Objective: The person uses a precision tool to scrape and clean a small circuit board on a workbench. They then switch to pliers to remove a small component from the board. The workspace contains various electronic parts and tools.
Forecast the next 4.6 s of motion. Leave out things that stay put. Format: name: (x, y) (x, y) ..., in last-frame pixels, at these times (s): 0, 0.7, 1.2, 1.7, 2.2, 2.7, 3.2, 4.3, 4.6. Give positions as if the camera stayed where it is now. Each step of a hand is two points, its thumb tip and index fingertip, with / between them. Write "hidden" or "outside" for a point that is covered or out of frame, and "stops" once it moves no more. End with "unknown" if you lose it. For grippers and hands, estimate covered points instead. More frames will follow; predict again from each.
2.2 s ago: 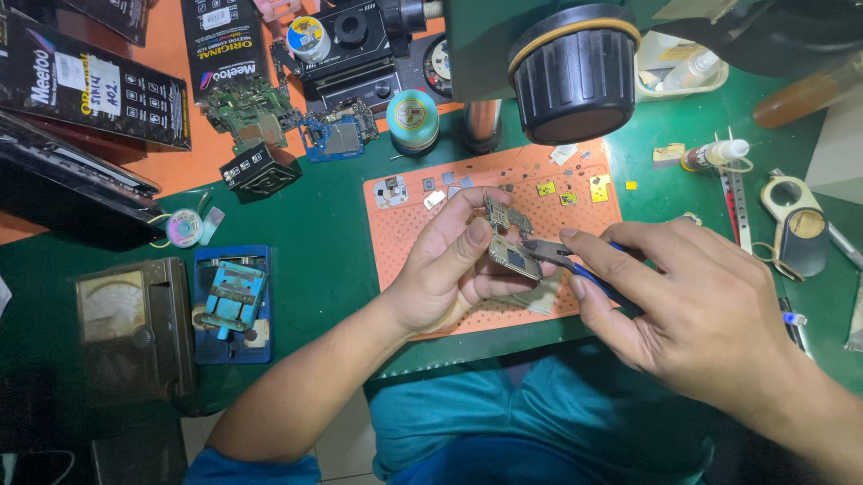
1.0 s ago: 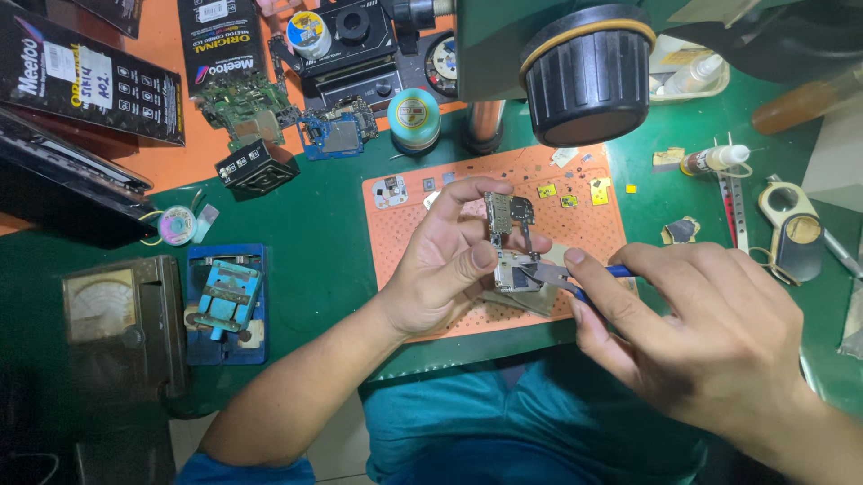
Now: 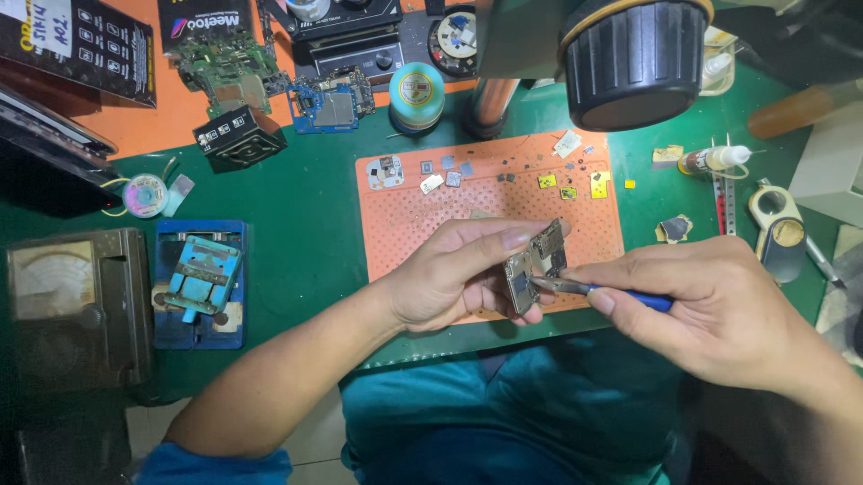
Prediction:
small phone circuit board: (534, 267) (524, 250) (522, 251) (521, 243) (522, 238) (524, 236) (532, 264) (543, 289) (537, 270)
blue-handled cutting pliers: (596, 291) (591, 274) (584, 282) (578, 280) (573, 276) (575, 276) (595, 288) (602, 301) (593, 288)
left hand: (521, 243)/(558, 234) (508, 219)/(533, 223) (507, 223)/(535, 214) (503, 227)/(529, 200) (501, 229)/(526, 193) (506, 230)/(523, 193) (517, 238)/(558, 235) (535, 328)/(542, 247) (544, 318)/(523, 234)
right hand: (601, 304)/(572, 275) (599, 288)/(579, 258) (587, 294)/(574, 263) (577, 294)/(577, 260) (575, 295)/(575, 254) (580, 287)/(579, 259) (596, 297)/(566, 277) (620, 305)/(580, 312) (598, 302)/(595, 255)

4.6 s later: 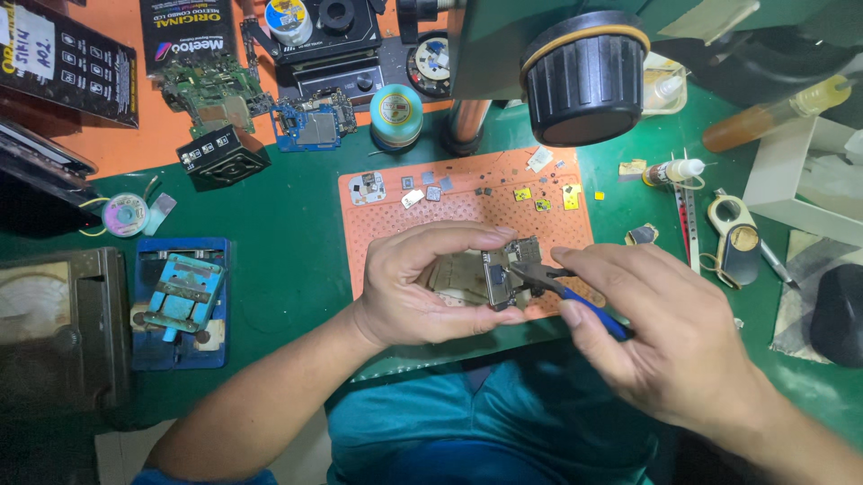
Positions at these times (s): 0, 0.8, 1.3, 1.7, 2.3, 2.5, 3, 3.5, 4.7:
small phone circuit board: (511, 273) (512, 278) (520, 302) (523, 317) (526, 334) (524, 317) (512, 284) (513, 285) (507, 328)
blue-handled cutting pliers: (564, 290) (561, 295) (581, 305) (590, 307) (600, 319) (596, 304) (566, 284) (562, 290) (593, 307)
left hand: (519, 319)/(497, 240) (512, 320)/(499, 247) (509, 340)/(512, 261) (506, 349)/(517, 274) (503, 365)/(528, 292) (501, 343)/(528, 266) (498, 327)/(504, 242) (501, 328)/(506, 247) (497, 319)/(526, 286)
right hand: (569, 302)/(565, 259) (566, 311)/(554, 282) (586, 317)/(560, 293) (600, 322)/(566, 304) (612, 334)/(580, 307) (605, 319)/(578, 294) (569, 306)/(571, 243) (559, 308)/(563, 261) (600, 328)/(574, 294)

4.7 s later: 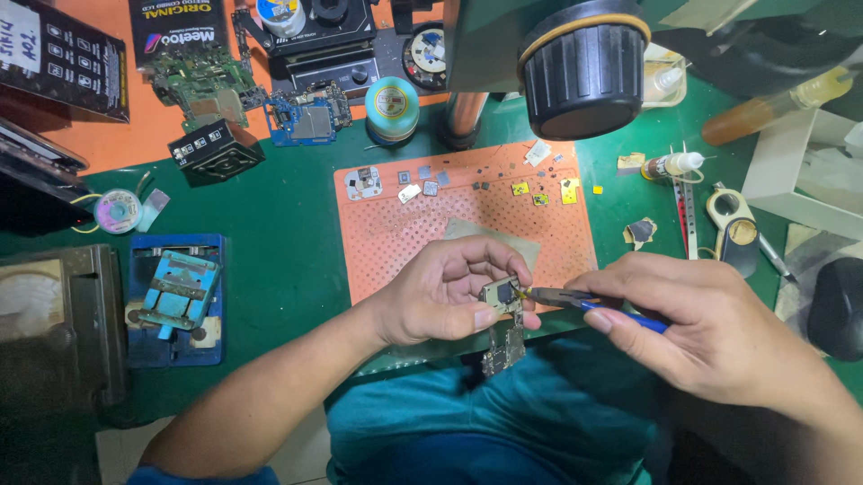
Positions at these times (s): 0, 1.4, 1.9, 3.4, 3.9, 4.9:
small phone circuit board: (504, 325) (504, 306) (508, 302) (501, 329) (501, 306) (515, 307)
blue-handled cutting pliers: (591, 303) (585, 285) (576, 293) (583, 306) (566, 288) (547, 280)
left hand: (494, 316)/(523, 282) (474, 292)/(522, 246) (480, 312)/(515, 243) (476, 320)/(524, 273) (481, 306)/(512, 250) (504, 318)/(525, 262)
right hand: (598, 324)/(572, 290) (596, 309)/(578, 251) (572, 314)/(581, 258) (595, 314)/(558, 301) (581, 308)/(546, 265) (545, 295)/(551, 280)

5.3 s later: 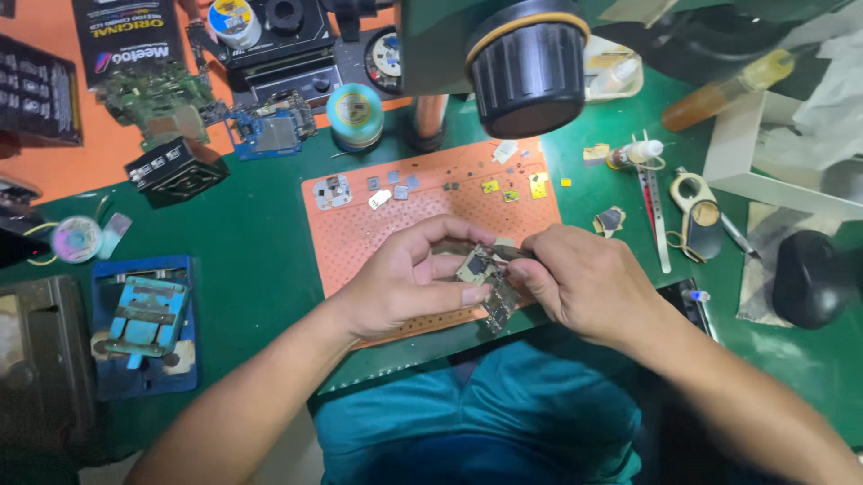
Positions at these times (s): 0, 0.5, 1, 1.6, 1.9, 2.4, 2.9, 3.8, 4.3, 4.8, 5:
small phone circuit board: (488, 287) (457, 260) (448, 260) (466, 274) (468, 279) (457, 300) (458, 305) (466, 290) (500, 265) (484, 305) (430, 234)
blue-handled cutting pliers: (520, 255) (538, 240) (532, 233) (514, 262) (517, 263) (525, 279) (526, 279) (542, 286) (562, 243) (542, 254) (561, 233)
left hand: (482, 300)/(492, 242) (441, 255)/(450, 209) (425, 233)/(454, 203) (439, 265)/(463, 219) (441, 275)/(466, 223) (431, 276)/(478, 243) (433, 287)/(467, 249) (452, 336)/(468, 234) (459, 372)/(462, 255) (460, 319)/(486, 288) (411, 243)/(429, 169)
right hand: (519, 266)/(527, 256) (537, 248)/(550, 242) (524, 249)/(535, 203) (514, 277)/(507, 232) (517, 274)/(512, 250) (539, 289)/(513, 271) (535, 294)/(514, 270) (541, 303)/(539, 251) (531, 283)/(516, 254) (531, 287)/(506, 256) (582, 258)/(529, 213)

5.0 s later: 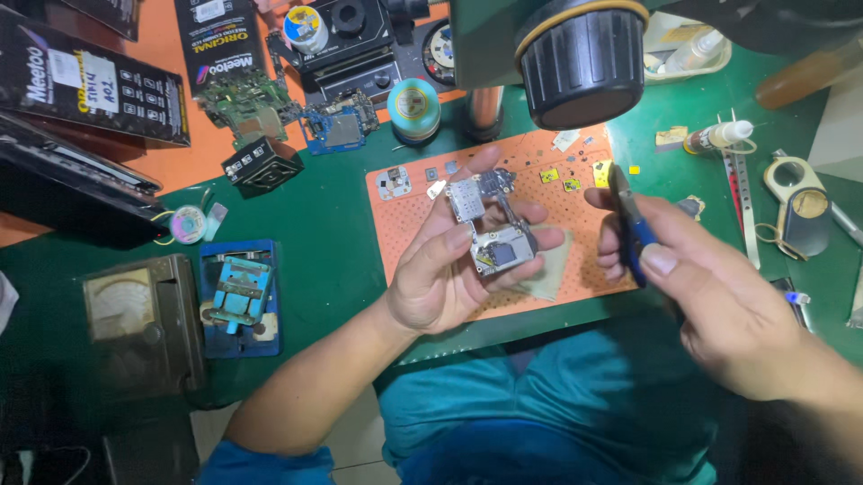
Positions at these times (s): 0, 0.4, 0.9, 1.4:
small phone circuit board: (491, 222) (450, 212) (484, 250) (497, 259)
blue-handled cutting pliers: (630, 224) (598, 302) (522, 361) (530, 358)
left hand: (472, 232)/(492, 158) (424, 233)/(408, 154) (406, 215)/(499, 210) (452, 200)/(497, 228)
right hand: (652, 252)/(595, 203) (564, 357)/(552, 286) (541, 370)/(479, 350) (553, 351)/(494, 362)

